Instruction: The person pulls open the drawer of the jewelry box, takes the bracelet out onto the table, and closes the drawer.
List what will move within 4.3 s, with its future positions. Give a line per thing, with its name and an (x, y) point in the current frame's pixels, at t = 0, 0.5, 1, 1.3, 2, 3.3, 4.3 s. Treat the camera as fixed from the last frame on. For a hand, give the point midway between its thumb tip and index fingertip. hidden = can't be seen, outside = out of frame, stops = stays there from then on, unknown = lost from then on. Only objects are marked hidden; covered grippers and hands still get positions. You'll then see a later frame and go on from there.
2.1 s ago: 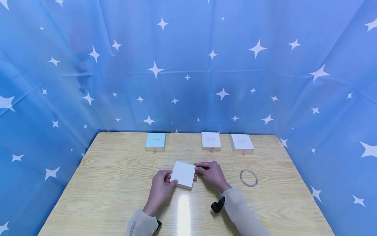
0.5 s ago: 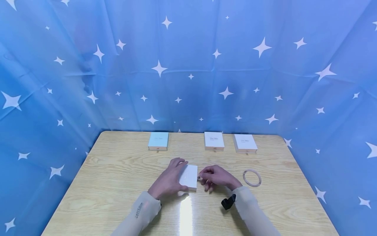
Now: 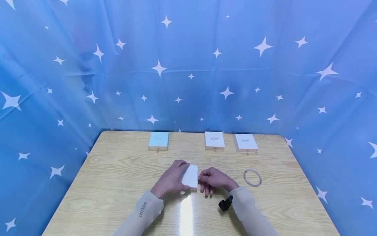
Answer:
right hand: (203, 182) (203, 182) (204, 182) (206, 182) (211, 182) (221, 182) (222, 177)

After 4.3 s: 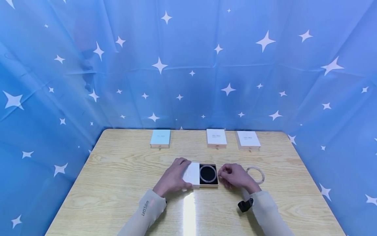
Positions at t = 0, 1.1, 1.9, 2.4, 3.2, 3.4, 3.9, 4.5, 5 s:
pale pink bracelet: (208, 174) (207, 174) (206, 174) (206, 174) (206, 173) (206, 173) (210, 170) (224, 166) (239, 169)
right hand: (224, 175) (208, 173) (206, 174) (205, 175) (205, 176) (206, 176) (210, 171) (225, 164) (241, 166)

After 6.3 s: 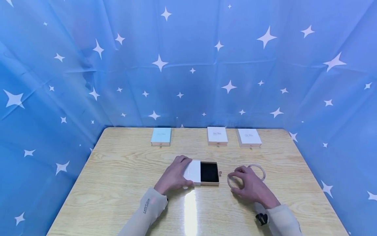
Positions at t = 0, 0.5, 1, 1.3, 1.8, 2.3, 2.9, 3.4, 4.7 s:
white jewelry box: (197, 172) (197, 172) (197, 172) (197, 173) (197, 173) (195, 173) (193, 173) (191, 172) (189, 172)
left hand: (198, 172) (198, 172) (198, 172) (198, 172) (198, 172) (198, 172) (198, 172) (198, 172) (185, 173)
right hand: (236, 183) (230, 171) (225, 172) (224, 173) (223, 175) (219, 174) (213, 174) (207, 173) (204, 161)

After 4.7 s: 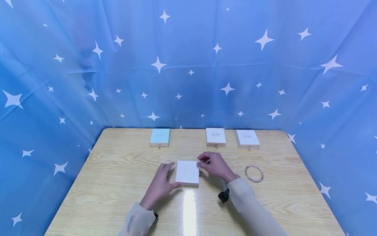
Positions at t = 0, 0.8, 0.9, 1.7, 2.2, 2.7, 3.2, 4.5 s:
white jewelry box: (187, 173) (186, 171) (186, 171) (187, 157) (187, 146) (187, 139) (187, 137) (186, 136)
left hand: (183, 174) (182, 177) (181, 176) (180, 153) (184, 140) (184, 134) (184, 132) (189, 129)
right hand: (202, 162) (202, 164) (202, 164) (202, 159) (200, 151) (199, 144) (198, 142) (200, 139)

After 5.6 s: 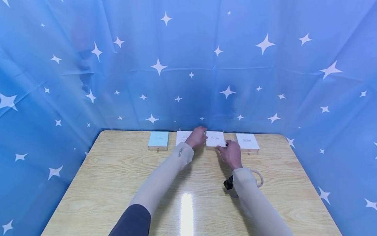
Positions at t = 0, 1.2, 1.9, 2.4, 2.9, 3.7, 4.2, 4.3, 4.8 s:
white jewelry box: (215, 140) (215, 144) (215, 153) (207, 161) (197, 169) (188, 177) stops
left hand: (212, 134) (212, 144) (213, 154) (206, 161) (196, 170) (185, 181) (185, 178) (187, 178) (196, 177)
right hand: (226, 145) (229, 148) (230, 155) (223, 160) (213, 164) (201, 168) (200, 169) (201, 168) (205, 175)

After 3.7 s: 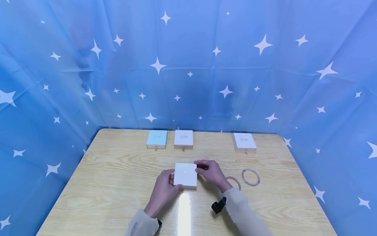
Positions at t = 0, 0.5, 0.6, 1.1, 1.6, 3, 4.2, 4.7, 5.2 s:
left hand: (183, 179) (183, 177) (185, 176) (194, 175) stops
right hand: (199, 167) (198, 168) (199, 167) (202, 174) (202, 179) (204, 178) (209, 179) (210, 179) (214, 179)

